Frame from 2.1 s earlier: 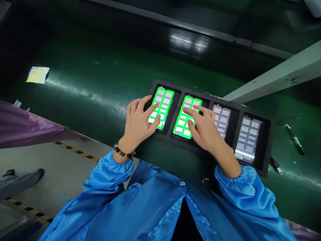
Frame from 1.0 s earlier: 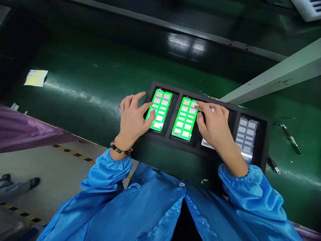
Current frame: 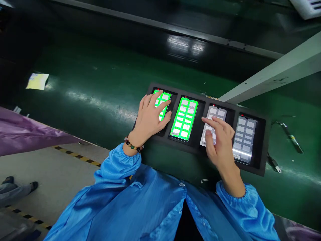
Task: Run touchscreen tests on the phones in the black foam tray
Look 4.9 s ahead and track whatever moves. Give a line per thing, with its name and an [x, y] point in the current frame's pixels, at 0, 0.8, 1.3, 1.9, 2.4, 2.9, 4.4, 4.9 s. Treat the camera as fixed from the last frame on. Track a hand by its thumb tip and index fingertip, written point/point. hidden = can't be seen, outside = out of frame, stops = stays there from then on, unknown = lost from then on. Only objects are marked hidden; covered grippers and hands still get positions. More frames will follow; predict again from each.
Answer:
left hand: [168, 112]/[169, 103] [147, 111]/[151, 103] [143, 118]/[150, 113] [144, 112]/[147, 102] [202, 122]/[209, 112] [213, 127]/[215, 118] [210, 160]/[216, 155] [213, 155]/[222, 149]
right hand: [208, 131]/[202, 119] [202, 118]/[195, 108] [200, 116]/[194, 107] [275, 137]/[276, 124] [253, 127]/[247, 117] [247, 132]/[239, 122] [260, 170]/[253, 161] [261, 165]/[255, 153]

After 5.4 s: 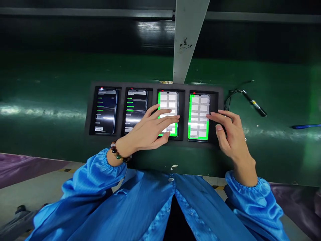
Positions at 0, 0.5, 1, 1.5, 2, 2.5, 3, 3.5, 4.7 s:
left hand: [168, 131]/[180, 122] [165, 116]/[178, 106] [166, 109]/[178, 96] [155, 100]/[162, 99] [161, 104]/[169, 100] [162, 120]/[170, 113] [160, 136]/[171, 132] stops
right hand: [216, 127]/[209, 115] [217, 110]/[209, 98] [215, 104]/[208, 92] [206, 103]/[198, 93] [207, 105]/[199, 95] [207, 120]/[197, 110] [211, 134]/[199, 127] [207, 113]/[199, 102] [215, 138]/[205, 129]

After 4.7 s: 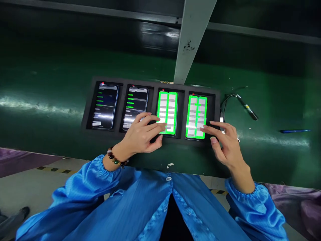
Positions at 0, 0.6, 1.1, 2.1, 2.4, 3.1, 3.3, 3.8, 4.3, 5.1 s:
left hand: [160, 135]/[168, 130] [156, 126]/[162, 120] [170, 129]/[181, 123] [154, 122]/[162, 118] [155, 123]/[163, 119] [157, 121]/[165, 115] [162, 122]/[171, 117] [155, 114]/[163, 109] [156, 115]/[163, 110] [157, 118]/[165, 114]
right hand: [211, 137]/[202, 128] [203, 129]/[195, 121] [213, 131]/[203, 121] [200, 125]/[192, 115] [218, 125]/[209, 115] [213, 121]/[205, 111] [211, 121]/[203, 110] [204, 118]/[196, 107] [226, 117]/[214, 110] [200, 122]/[189, 114]

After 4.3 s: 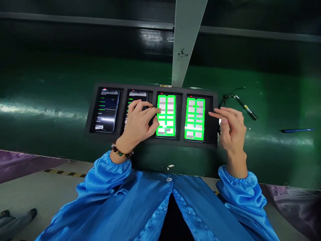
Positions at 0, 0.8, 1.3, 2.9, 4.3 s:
left hand: [155, 118]/[162, 113] [156, 121]/[164, 117] [157, 114]/[162, 105] unknown
right hand: [223, 119]/[211, 112] [198, 125]/[187, 117] [202, 112]/[196, 102] [214, 107]/[209, 99] [171, 123]/[163, 116]

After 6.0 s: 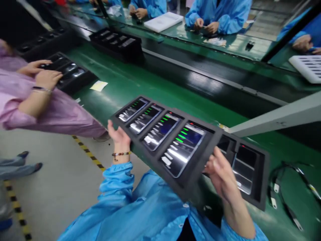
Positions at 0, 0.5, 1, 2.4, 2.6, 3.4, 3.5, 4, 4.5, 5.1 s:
black foam tray of four phones: [160, 136] [146, 123] hidden [156, 115] [156, 115] hidden hidden hidden hidden hidden
left hand: [110, 118]/[128, 116] [117, 118]/[129, 109] unknown
right hand: [209, 162]/[204, 141] [238, 168]/[251, 162] [237, 166]/[250, 165] [226, 161]/[233, 154] [244, 178]/[240, 169] [269, 171]/[263, 158] [268, 175]/[258, 163] [266, 179]/[251, 170] [268, 181]/[249, 173] [260, 175]/[253, 164]

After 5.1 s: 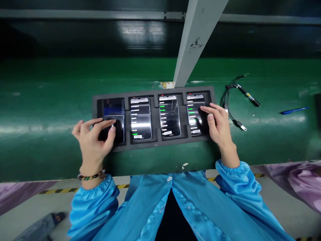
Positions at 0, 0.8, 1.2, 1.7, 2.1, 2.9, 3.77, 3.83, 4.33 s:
black foam tray of four phones with notched dividers: [155, 118] [155, 118] [155, 118] [155, 118] [155, 118] [155, 118] [155, 118] [155, 118] [143, 124]
left hand: [115, 128]/[113, 123] [125, 117]/[114, 103] [112, 124]/[104, 112] [103, 124]/[103, 112] [120, 122]/[112, 110] [102, 124]/[104, 114] [126, 132]/[123, 119] [136, 135]/[134, 121] [76, 139]/[76, 133]
right hand: [208, 116]/[202, 108] [198, 120]/[193, 111] [199, 119]/[193, 111] [200, 119]/[194, 111] [200, 119]/[194, 111] [214, 114]/[216, 101] [219, 118]/[208, 113] [219, 116]/[211, 108] [215, 115]/[206, 109]

